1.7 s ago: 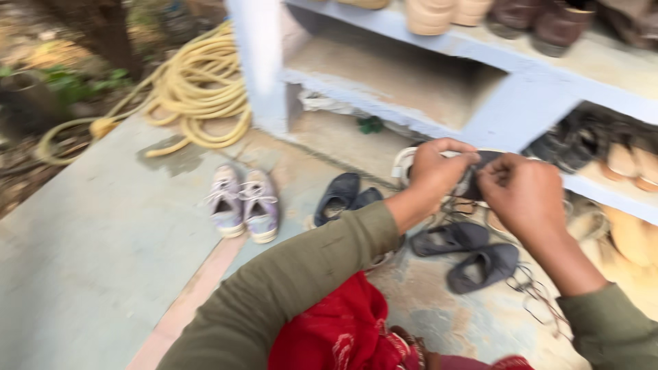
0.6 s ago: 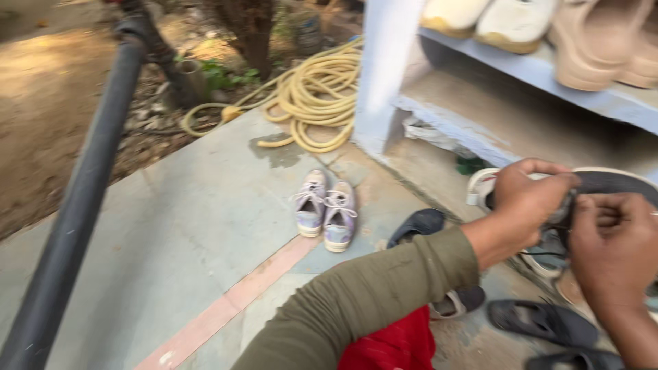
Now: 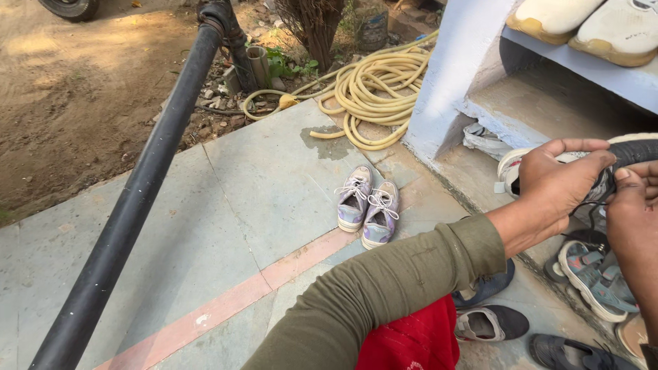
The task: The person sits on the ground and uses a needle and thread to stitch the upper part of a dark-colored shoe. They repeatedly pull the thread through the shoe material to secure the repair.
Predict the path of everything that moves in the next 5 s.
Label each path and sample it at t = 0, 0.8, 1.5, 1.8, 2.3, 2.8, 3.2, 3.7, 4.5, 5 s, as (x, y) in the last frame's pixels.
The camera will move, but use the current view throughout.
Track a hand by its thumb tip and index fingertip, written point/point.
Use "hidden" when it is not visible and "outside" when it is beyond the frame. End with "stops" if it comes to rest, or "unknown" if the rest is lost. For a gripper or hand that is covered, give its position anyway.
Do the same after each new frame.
dark grey sneaker with white sole: (596, 171) (632, 202) (626, 230) (632, 237) (613, 240) (559, 237) (587, 243) (621, 254) (616, 261) (617, 263)
black shoelace: (598, 206) (615, 220) (625, 249) (630, 255) (651, 252) outside (657, 254) (639, 266) (637, 270) (622, 277)
left hand: (611, 154)/(602, 151) (631, 185)/(631, 173) (646, 233)/(651, 221) (646, 250)/outside (631, 246)/(639, 226) (559, 249)/(579, 224) (589, 236)/(609, 219) (630, 261)/(654, 231) (623, 248)/(634, 229) (611, 276)/(645, 211)
right hand: (620, 173)/(618, 183) (651, 205)/outside outside outside outside outside outside outside outside outside

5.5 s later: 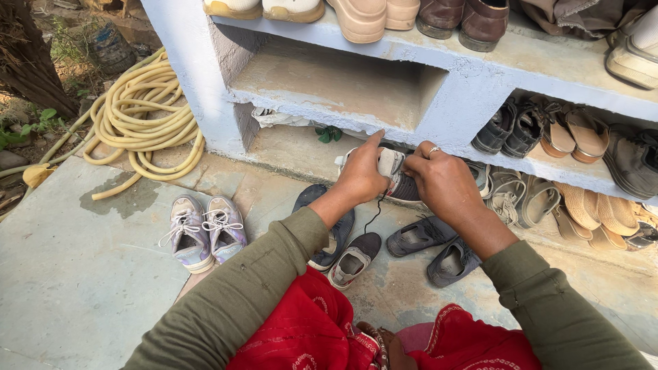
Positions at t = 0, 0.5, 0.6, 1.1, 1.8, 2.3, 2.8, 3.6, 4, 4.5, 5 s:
dark grey sneaker with white sole: (390, 172) (389, 176) (390, 176) (390, 179) (398, 183) (408, 191) (411, 191) (402, 177) (402, 176) (404, 176) (404, 183)
black shoelace: (390, 185) (379, 205) (378, 205) (381, 206) (403, 191) (414, 196) (415, 196) (406, 189) (406, 188) (409, 187) (403, 193)
left hand: (392, 185)/(380, 127) (388, 185)/(382, 134) (387, 186)/(382, 137) (388, 185)/(381, 140) (395, 188)/(399, 132) (406, 193)/(410, 135) (406, 196)/(411, 137) (404, 185)/(399, 131) (405, 180)/(405, 131) (399, 176)/(404, 127) (401, 183)/(414, 133)
right hand: (412, 172)/(408, 169) (413, 177)/(401, 172) (411, 178)/(399, 172) (409, 183)/(402, 176) (415, 182)/(410, 182) (418, 189)/(410, 182) (421, 189)/(413, 185) (419, 173)/(419, 171) stops

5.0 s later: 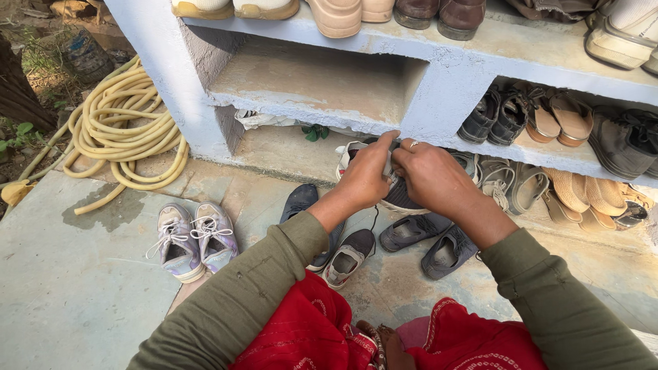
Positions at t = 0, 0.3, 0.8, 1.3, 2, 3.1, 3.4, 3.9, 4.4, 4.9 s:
dark grey sneaker with white sole: (390, 180) (394, 185) (395, 185) (397, 183) (386, 158) (391, 169) (390, 170) (395, 184) (402, 182) (401, 179)
black shoelace: (389, 190) (394, 191) (395, 192) (400, 189) (389, 172) (397, 180) (396, 180) (401, 195) (409, 194) (407, 191)
left hand: (386, 180)/(396, 130) (389, 190)/(390, 135) (394, 189)/(391, 132) (393, 181)/(394, 127) (384, 160)/(374, 119) (392, 172)/(388, 129) (394, 174)/(387, 129) (391, 189)/(396, 132) (398, 187)/(401, 131) (399, 181)/(402, 135)
right hand: (407, 170)/(404, 167) (412, 178)/(406, 177) (406, 181)/(407, 179) (409, 177)/(409, 175) (387, 193)/(384, 192) (412, 163)/(409, 158) (408, 167)/(407, 164) (404, 176)/(402, 170) (412, 177)/(408, 176) (416, 175)/(412, 168)

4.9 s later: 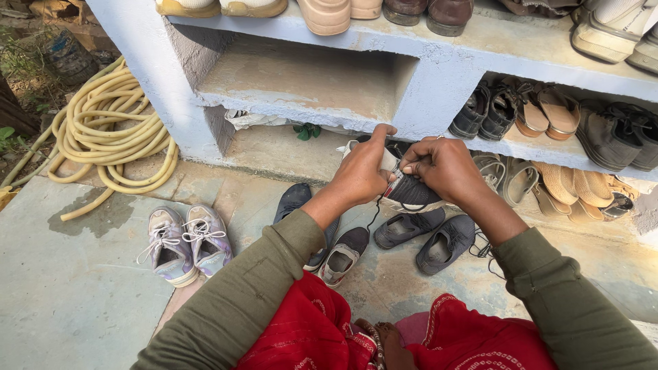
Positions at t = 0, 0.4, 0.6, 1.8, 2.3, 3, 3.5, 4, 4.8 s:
dark grey sneaker with white sole: (393, 176) (391, 175) (393, 175) (382, 165) (380, 174) (363, 143) (329, 128) (385, 162) (386, 166)
black shoelace: (399, 188) (399, 186) (401, 186) (382, 182) (391, 179) (362, 144) (349, 127) (391, 178) (387, 184)
left hand: (391, 178)/(393, 132) (392, 174)/(388, 130) (392, 175)/(387, 132) (385, 162)/(379, 144) (380, 154)/(383, 142) (353, 144)/(348, 122) (334, 135)/(319, 106) (385, 154)/(381, 131) (385, 152)/(375, 133)
right hand: (407, 171)/(403, 165) (403, 168)/(403, 163) (405, 171)/(406, 167) (394, 173)/(392, 154) (398, 164)/(396, 158) (395, 141)/(396, 150) (445, 112)/(445, 120) (414, 146)/(407, 135) (400, 159)/(400, 149)

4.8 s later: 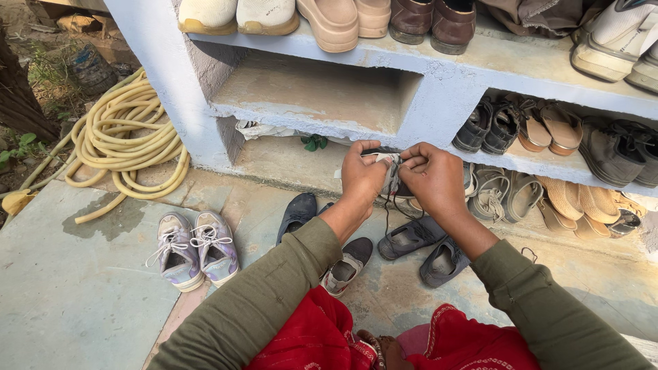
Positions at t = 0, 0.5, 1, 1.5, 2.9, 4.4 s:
left hand: (390, 161)/(380, 143) (392, 161)/(385, 143) (397, 161)/(381, 137) (390, 152)/(387, 147) (385, 149)/(382, 145) (396, 168)/(396, 147)

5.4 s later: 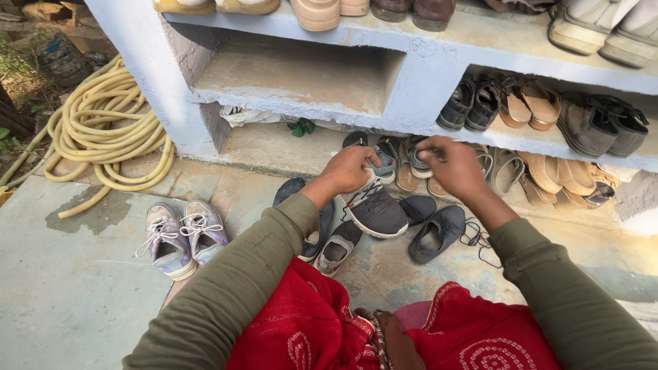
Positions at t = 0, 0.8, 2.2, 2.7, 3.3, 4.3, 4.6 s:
dark grey sneaker with white sole: (371, 201) (393, 291) (375, 288) stops
black shoelace: (368, 193) (390, 278) (397, 288) (390, 271) (389, 266) (379, 278) (380, 277)
left hand: (367, 173)/(377, 164) (398, 256)/(407, 245) (395, 282)/(392, 270) (390, 228)/(393, 218) (369, 262)/(364, 235) (375, 280)/(377, 268) (374, 283)/(374, 267)
right hand: (422, 156)/(423, 149) (397, 264)/(401, 264) (396, 259)/(394, 258) (393, 261)/(389, 263) (397, 259)/(394, 263) (383, 269)/(383, 267) (385, 270)/(386, 269)

